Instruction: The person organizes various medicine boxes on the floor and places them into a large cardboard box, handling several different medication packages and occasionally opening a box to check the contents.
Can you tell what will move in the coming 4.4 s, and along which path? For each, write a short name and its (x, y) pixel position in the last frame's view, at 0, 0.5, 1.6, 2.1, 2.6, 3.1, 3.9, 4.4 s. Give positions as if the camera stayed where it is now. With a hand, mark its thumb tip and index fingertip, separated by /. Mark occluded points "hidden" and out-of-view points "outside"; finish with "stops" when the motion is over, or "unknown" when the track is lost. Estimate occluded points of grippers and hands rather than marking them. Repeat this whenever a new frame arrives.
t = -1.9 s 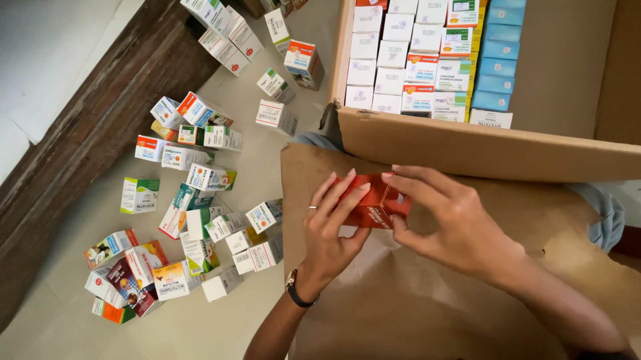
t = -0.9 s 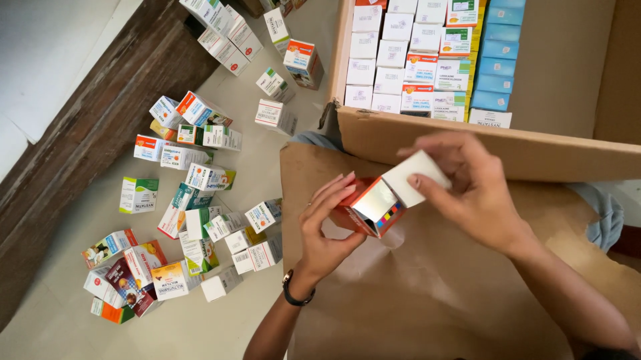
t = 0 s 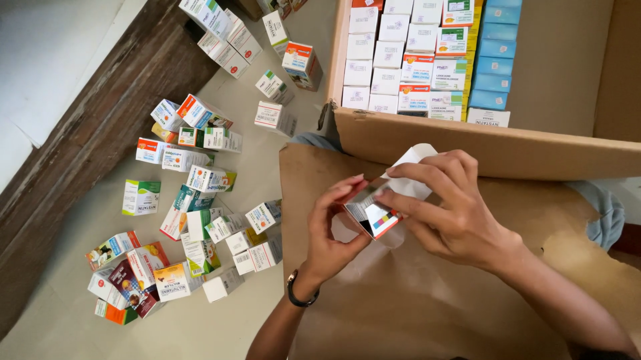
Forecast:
red medicine box: (367, 208) (373, 210) (372, 207) (358, 194) (364, 202) (363, 209) (359, 216) (358, 207)
left hand: (375, 230)/(352, 187) (378, 231)/(346, 194) (376, 229)/(358, 188) (370, 221)/(329, 177) (359, 212)/(334, 196) (363, 213)/(332, 199) (368, 229)/(324, 210) (370, 228)/(325, 199)
right hand: (405, 213)/(386, 200) (406, 214)/(371, 177) (402, 235)/(407, 210) (407, 226)/(406, 230) (401, 216)/(390, 205) (401, 226)/(374, 209) (403, 239)/(376, 232) (402, 225)/(409, 214)

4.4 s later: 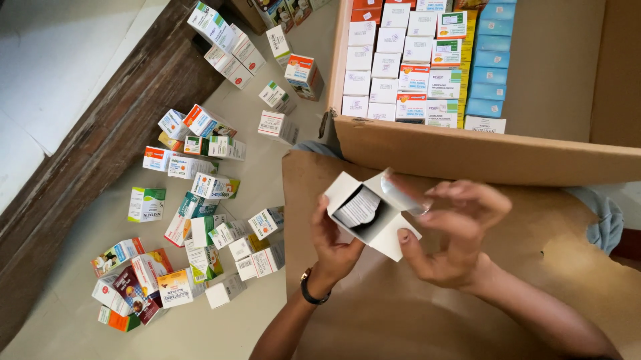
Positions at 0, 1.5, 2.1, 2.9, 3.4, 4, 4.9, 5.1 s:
red medicine box: (361, 210) (386, 207) (396, 200) (400, 195) (425, 195) (419, 186) (468, 152) (504, 55)
left hand: (372, 231)/(328, 202) (392, 231)/(380, 200) (400, 220)/(368, 173) (408, 223)/(370, 161) (387, 213)/(401, 189) (425, 221)/(397, 174) (448, 168)/(438, 113) (494, 80)/outside
right hand: (403, 228)/(410, 217) (429, 217)/(416, 188) (403, 213)/(401, 198) (413, 196)/(419, 174) (451, 152)/(432, 142) (460, 154)/(435, 131) (542, 95)/(481, 72) outside

